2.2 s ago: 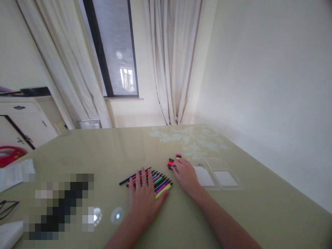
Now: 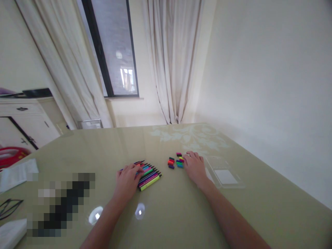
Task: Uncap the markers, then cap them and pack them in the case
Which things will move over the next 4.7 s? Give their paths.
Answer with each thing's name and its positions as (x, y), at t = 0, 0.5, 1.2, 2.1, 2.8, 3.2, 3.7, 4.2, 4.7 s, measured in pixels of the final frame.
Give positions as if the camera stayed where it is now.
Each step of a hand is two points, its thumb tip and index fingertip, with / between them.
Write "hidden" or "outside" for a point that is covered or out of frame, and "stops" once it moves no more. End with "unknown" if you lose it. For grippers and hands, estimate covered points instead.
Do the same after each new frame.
yellow-green marker: (150, 183) (156, 181) (156, 169) (158, 172) (169, 196) stops
magenta marker: (149, 181) (149, 181) (149, 181) (149, 181) (149, 181) (153, 177) (151, 180) (156, 176) (154, 171)
yellow-green cap: (181, 158) (181, 163) (172, 161) (166, 168) (179, 189) stops
magenta cap: hidden hidden hidden hidden hidden hidden (181, 157) (182, 158) (171, 164)
left hand: (141, 172)/(143, 172) (153, 181)/(151, 184) (154, 170)/(155, 170) (157, 174)/(158, 172) (169, 198)/(168, 200) (155, 180)/(155, 182) (150, 179)/(150, 182) (154, 177)/(153, 179) (155, 171)/(155, 170)
right hand: (185, 160)/(183, 159) (185, 159)/(185, 163) (174, 161)/(174, 162) (168, 169)/(168, 168) (186, 154)/(183, 156) (183, 160)/(179, 155) (184, 158)/(182, 156) (180, 160)/(180, 161) (171, 164)/(168, 162)

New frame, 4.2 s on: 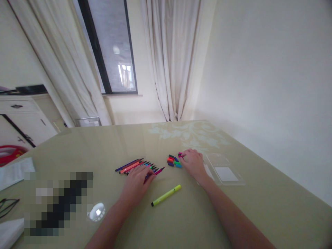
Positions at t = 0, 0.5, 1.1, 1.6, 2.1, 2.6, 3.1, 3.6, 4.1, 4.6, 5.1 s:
magenta marker: (155, 174) (153, 169) (159, 171) (161, 179) (170, 195) (167, 199) stops
dark blue marker: (146, 177) (146, 177) (146, 177) (146, 177) (146, 177) (150, 174) (154, 178) (157, 173) (154, 169) stops
magenta cap: (181, 155) (171, 161) (167, 168) (169, 175) (178, 190) stops
dark blue cap: hidden hidden hidden hidden hidden hidden hidden (180, 157) (171, 160) stops
left hand: (154, 175)/(153, 177) (154, 169)/(154, 168) (157, 172)/(158, 171) (160, 180)/(160, 183) (172, 198)/(171, 198) (146, 176)/(146, 177) (152, 179)/(151, 181) (154, 175)/(154, 176) (154, 171)/(155, 169) stops
right hand: (180, 157)/(180, 159) (171, 161)/(168, 159) (166, 168)/(166, 168) (170, 160)/(169, 163) (179, 158)/(175, 158) (181, 160)/(177, 161) (181, 160)/(178, 162) (178, 159)/(175, 157) (169, 162)/(172, 159) (169, 163)/(171, 160) (171, 160)/(171, 158)

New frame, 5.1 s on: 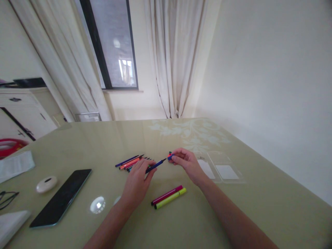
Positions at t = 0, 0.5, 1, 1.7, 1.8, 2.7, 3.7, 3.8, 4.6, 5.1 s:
dark blue marker: (155, 165) (155, 165) (156, 165) (159, 167) (159, 167) (167, 183) (167, 193) stops
dark purple marker: (127, 160) (127, 160) (127, 160) (127, 160) (127, 160) (127, 160) (129, 159) (127, 160) (152, 160) (158, 162)
dark blue cap: (171, 157) (172, 154) (175, 155) (169, 161) (168, 162) (173, 179) (175, 183) stops
left hand: (155, 167)/(155, 166) (155, 167)/(155, 165) (155, 168)/(156, 165) (157, 169)/(158, 167) (157, 170)/(159, 167) (164, 185)/(165, 186) (125, 160)/(127, 160) (124, 160)/(124, 159) (144, 161)/(147, 159) (150, 164)/(153, 162)
right hand: (172, 157)/(172, 155) (174, 155)/(177, 157) (175, 156)/(173, 153) (168, 164)/(170, 161) (168, 164)/(169, 161) (174, 158)/(173, 159) (172, 164)/(172, 165) (171, 164)/(171, 164) (171, 158)/(169, 157) (168, 161)/(166, 159)

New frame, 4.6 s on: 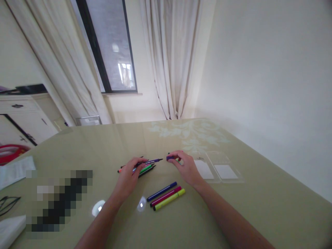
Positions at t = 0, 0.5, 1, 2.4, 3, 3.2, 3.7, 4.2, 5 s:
dark purple marker: (151, 162) (157, 164) (158, 169) (164, 193) stops
bright green marker: (145, 170) hidden hidden (145, 171) (151, 170) (152, 170) (156, 171) (160, 178) (159, 191)
dark purple cap: (170, 158) (168, 162) (166, 165) hidden hidden hidden hidden hidden hidden
bright green cap: hidden hidden hidden (171, 159) (166, 164) (166, 164) (163, 168) (165, 175) (171, 184)
left hand: (143, 163)/(146, 161) (149, 165)/(152, 164) (154, 171)/(157, 169) (146, 171)/(145, 171) (153, 170)/(154, 170) (154, 171)/(154, 170) (155, 171)/(156, 170) (159, 181)/(159, 182) (136, 169)/(136, 171)
right hand: (169, 159)/(168, 158) (166, 162)/(165, 161) (167, 161)/(166, 162) (171, 160)/(169, 159) (165, 164)/(162, 164) (165, 165)/(162, 164) (162, 168)/(159, 168) (164, 170)/(163, 170) (173, 162)/(171, 161)

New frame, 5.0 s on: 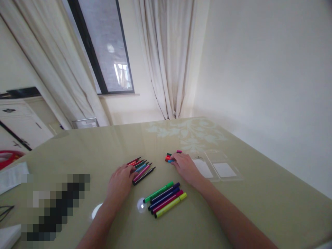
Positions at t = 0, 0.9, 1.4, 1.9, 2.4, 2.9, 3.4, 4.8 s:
light blue marker: (140, 168) (155, 168) (155, 168) (160, 174) (161, 182) (159, 186) stops
brown marker: (133, 161) (133, 161) (133, 161) (133, 161) (133, 161) (133, 161) (130, 162) (140, 171)
light blue cap: (171, 161) (165, 164) (166, 164) (170, 169) (172, 180) stops
left hand: (134, 171)/(135, 172) (148, 171)/(150, 169) (150, 171)/(151, 170) (155, 178)/(156, 178) (158, 186)/(157, 187) (146, 173)/(146, 176) (123, 164)/(125, 163) (136, 173)/(136, 175)
right hand: (171, 162)/(170, 161) (165, 164)/(163, 163) (165, 163)/(164, 163) (169, 159)/(168, 157) (172, 156)/(171, 153) (172, 162)/(168, 161) (170, 165)/(171, 165) (168, 161)/(165, 161)

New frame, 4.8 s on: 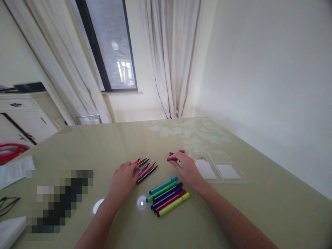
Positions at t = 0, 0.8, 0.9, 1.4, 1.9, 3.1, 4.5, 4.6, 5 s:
brown marker: (142, 169) (153, 166) (155, 167) (158, 169) (164, 182) (162, 183) stops
orange marker: (135, 163) (135, 163) (135, 163) (135, 163) (135, 163) (130, 165) (158, 166) (159, 165) (161, 168)
brown cap: (171, 159) (167, 162) (167, 163) (166, 166) (173, 177) stops
left hand: (138, 170)/(138, 173) (151, 167)/(155, 167) (152, 168)/(155, 168) (154, 169)/(158, 168) (164, 184)/(165, 185) (123, 165)/(125, 168) (151, 168)/(153, 167) (151, 168)/(154, 167) (155, 172)/(157, 171)
right hand: (171, 160)/(168, 161) (168, 162)/(165, 162) (167, 163)/(164, 163) (166, 167)/(163, 167) (174, 159)/(170, 157) (173, 163)/(173, 163) (168, 161)/(167, 160) (169, 161)/(167, 161) (173, 156)/(171, 157)

